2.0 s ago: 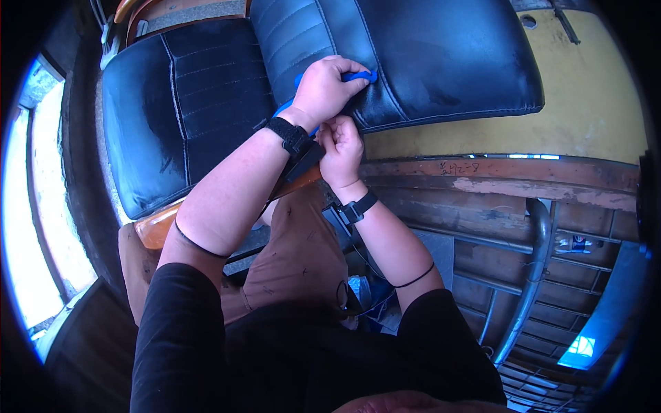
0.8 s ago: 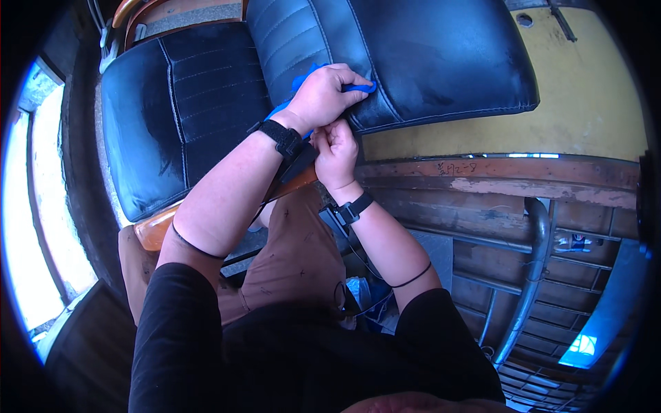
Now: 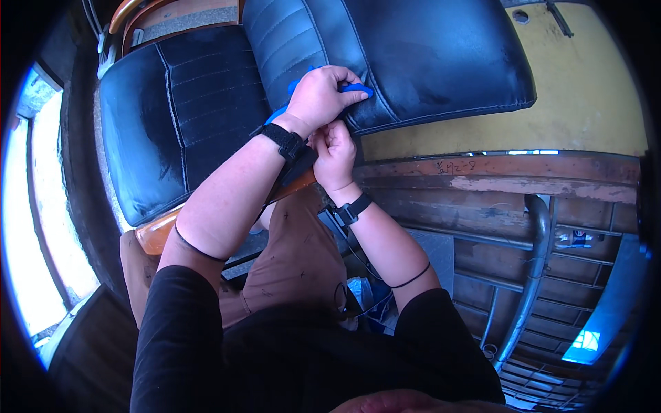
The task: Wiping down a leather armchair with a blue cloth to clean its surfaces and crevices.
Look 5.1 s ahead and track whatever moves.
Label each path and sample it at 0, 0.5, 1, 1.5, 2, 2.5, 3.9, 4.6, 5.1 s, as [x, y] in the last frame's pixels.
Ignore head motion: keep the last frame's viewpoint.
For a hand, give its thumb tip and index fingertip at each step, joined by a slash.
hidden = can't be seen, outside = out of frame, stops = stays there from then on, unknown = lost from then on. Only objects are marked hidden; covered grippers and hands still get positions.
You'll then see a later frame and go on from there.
blue cleaning cloth: [351, 89] [350, 84] [346, 76] [349, 85] [343, 82] [343, 81] [346, 88] [346, 85] [338, 77]
left hand: [364, 96]/[356, 84] [363, 90]/[359, 80] [359, 85]/[350, 77] [356, 87]/[348, 79] [351, 87]/[349, 79] [354, 88]/[352, 82] [353, 92]/[353, 84] [354, 89]/[353, 80] [350, 83]/[346, 75]

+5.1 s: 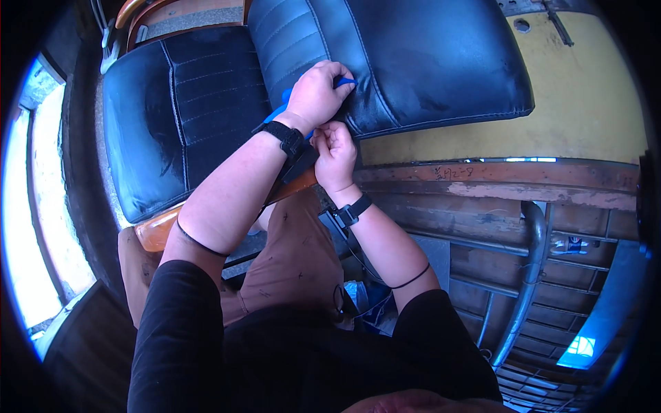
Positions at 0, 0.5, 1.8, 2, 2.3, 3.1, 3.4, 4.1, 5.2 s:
blue cleaning cloth: [341, 82] [344, 87] [344, 88] [344, 88] [344, 88] [343, 88] [347, 91] stops
left hand: [352, 89]/[349, 80] [358, 91]/[347, 83] [358, 92]/[347, 84] [358, 92]/[346, 84] [360, 92]/[346, 85] [360, 91]/[351, 87] [358, 99]/[359, 91] [360, 101]/[358, 93] [358, 96]/[356, 89]

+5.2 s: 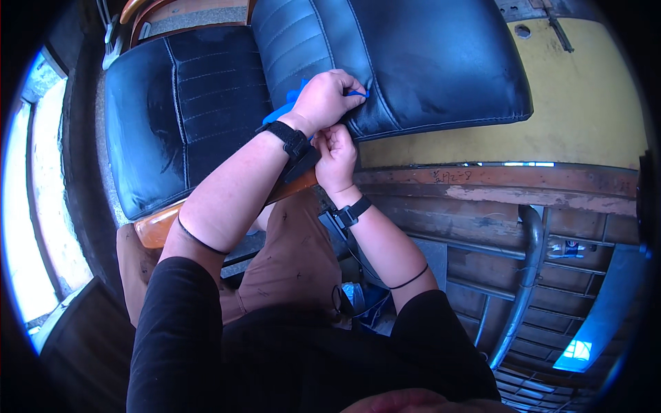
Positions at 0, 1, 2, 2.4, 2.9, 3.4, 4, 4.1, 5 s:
blue cleaning cloth: [351, 94] [326, 128] [317, 134] [317, 134] [320, 129] [321, 133] [319, 130] [314, 136] [320, 131]
left hand: [360, 99]/[358, 91] [362, 100]/[357, 95] [364, 105]/[359, 99] [359, 97]/[355, 91] [355, 86]/[350, 82] [363, 104]/[363, 99] [357, 93]/[354, 87] [365, 107]/[364, 102] [356, 85]/[351, 80]
right hand: [317, 133]/[318, 131] [496, 51]/[515, 33] [483, 40]/[508, 27] [482, 37]/[507, 25] unknown

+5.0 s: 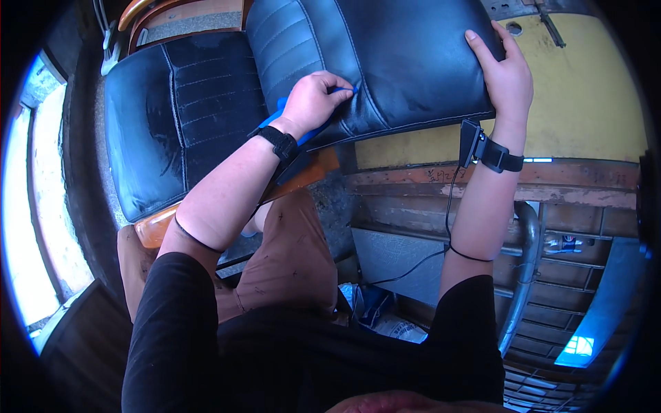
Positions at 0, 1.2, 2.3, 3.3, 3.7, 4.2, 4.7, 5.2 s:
blue cleaning cloth: [312, 132] [292, 100] [307, 132] [308, 128] [283, 105] [308, 136] [317, 128] [318, 127]
left hand: [346, 86]/[342, 82] [357, 97]/[355, 92] [345, 102]/[341, 100] [336, 85]/[330, 83] [348, 116]/[344, 113] [348, 112]/[337, 108] [345, 104]/[333, 102] [348, 106]/[334, 103]

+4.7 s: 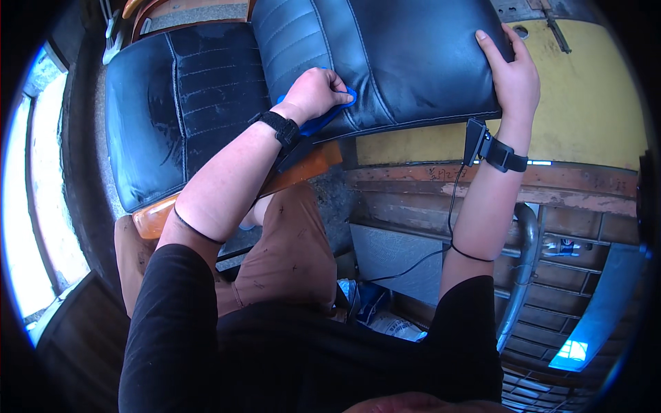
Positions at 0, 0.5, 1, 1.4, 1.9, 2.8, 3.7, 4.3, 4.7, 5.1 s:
blue cleaning cloth: [321, 121] [322, 120] [324, 121] [320, 121] [321, 119] [324, 119] [324, 118] [328, 116] [333, 113] [293, 89]
left hand: [350, 98]/[338, 95] [353, 100]/[340, 97] [353, 98]/[342, 97] [352, 99]/[339, 97] [349, 96]/[337, 93] [355, 97]/[343, 94] [358, 91]/[343, 87] [356, 85]/[342, 83] [360, 90]/[347, 86] [366, 89]/[350, 86]

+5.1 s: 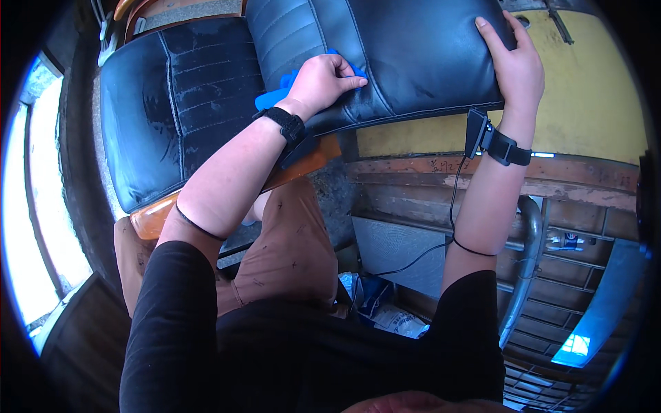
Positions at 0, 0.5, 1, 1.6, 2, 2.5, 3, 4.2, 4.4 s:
blue cleaning cloth: [288, 83] [288, 85] [323, 106] stops
left hand: [364, 81]/[347, 78] [358, 75]/[347, 73] [348, 81]/[338, 77] [344, 77]/[338, 76] [343, 81]/[333, 81] [341, 81]/[330, 80] [338, 80]/[330, 78] [347, 82]/[333, 85] [346, 83]/[332, 85]

